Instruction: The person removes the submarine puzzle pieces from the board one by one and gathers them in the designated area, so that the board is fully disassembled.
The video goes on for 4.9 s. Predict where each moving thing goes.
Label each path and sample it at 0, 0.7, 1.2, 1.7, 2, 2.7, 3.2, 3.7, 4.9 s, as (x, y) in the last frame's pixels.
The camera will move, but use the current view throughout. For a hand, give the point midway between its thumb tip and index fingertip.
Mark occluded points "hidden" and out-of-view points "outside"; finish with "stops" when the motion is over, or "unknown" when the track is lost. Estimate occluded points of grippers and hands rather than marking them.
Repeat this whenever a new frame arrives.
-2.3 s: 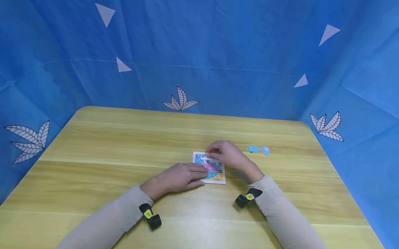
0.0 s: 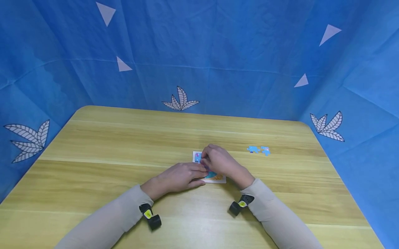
blue puzzle piece with pink spot: (198, 158) (198, 158) (198, 157) (198, 157) (199, 157) (199, 155) (208, 149) (221, 145) (241, 147)
right hand: (203, 159) (202, 155) (203, 155) (202, 154) (203, 154) (204, 151) (212, 144) (224, 140) (243, 142)

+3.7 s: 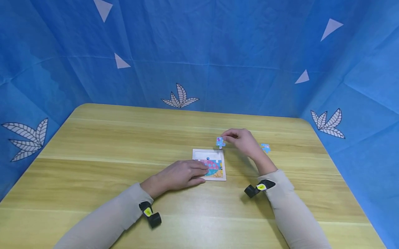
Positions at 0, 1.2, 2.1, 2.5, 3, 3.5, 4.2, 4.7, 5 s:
blue puzzle piece with pink spot: (221, 142) (241, 144) stops
right hand: (223, 137) (243, 139) (243, 140) (243, 139) (236, 140) (225, 151) (218, 159) stops

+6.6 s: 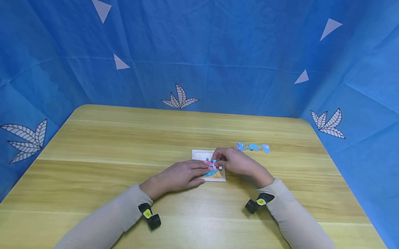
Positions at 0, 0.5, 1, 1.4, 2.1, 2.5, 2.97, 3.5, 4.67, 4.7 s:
pink and blue edge puzzle piece: (215, 164) (216, 162) (221, 160) (231, 161) (252, 160) (263, 158) (269, 157) stops
right hand: (215, 162) (218, 159) (222, 157) (231, 158) (250, 156) (261, 153) (268, 152) (268, 155) (263, 153) (262, 153)

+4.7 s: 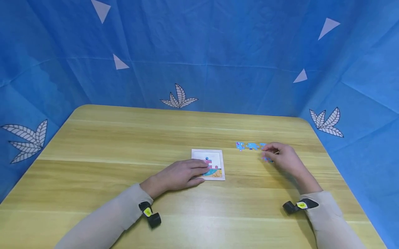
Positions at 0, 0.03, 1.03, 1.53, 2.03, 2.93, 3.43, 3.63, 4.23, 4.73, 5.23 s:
pink puzzle piece with blue tab: (209, 163) (209, 163) (209, 163) (209, 163) (209, 163) (207, 163) (207, 162) (207, 161) (214, 159) (225, 160) (237, 160)
right hand: (262, 151) (261, 152) (223, 153) (211, 158) (208, 159) (207, 157) (207, 157) (208, 157) (213, 152) (224, 153) (236, 152)

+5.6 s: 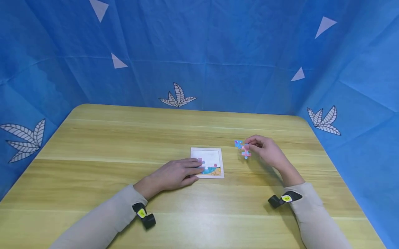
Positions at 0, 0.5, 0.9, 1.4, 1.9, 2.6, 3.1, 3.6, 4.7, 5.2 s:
pink puzzle piece with blue tab: (246, 152) (254, 153) stops
right hand: (245, 145) (253, 146) (254, 149) (253, 149) (252, 149) (247, 149) (227, 152) (210, 155) (200, 161) (200, 161)

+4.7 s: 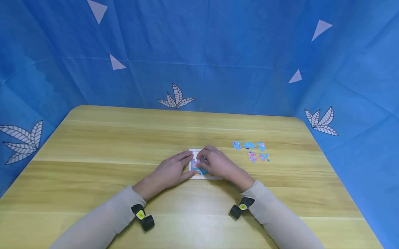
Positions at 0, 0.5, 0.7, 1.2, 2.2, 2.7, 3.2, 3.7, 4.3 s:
blue and pink puzzle piece: (196, 163) (196, 163) (196, 163) (195, 163) (196, 162) (198, 160) (204, 154) (211, 151) (218, 149)
right hand: (198, 161) (198, 161) (198, 161) (198, 161) (199, 160) (201, 157) (205, 153) (213, 148) (220, 146)

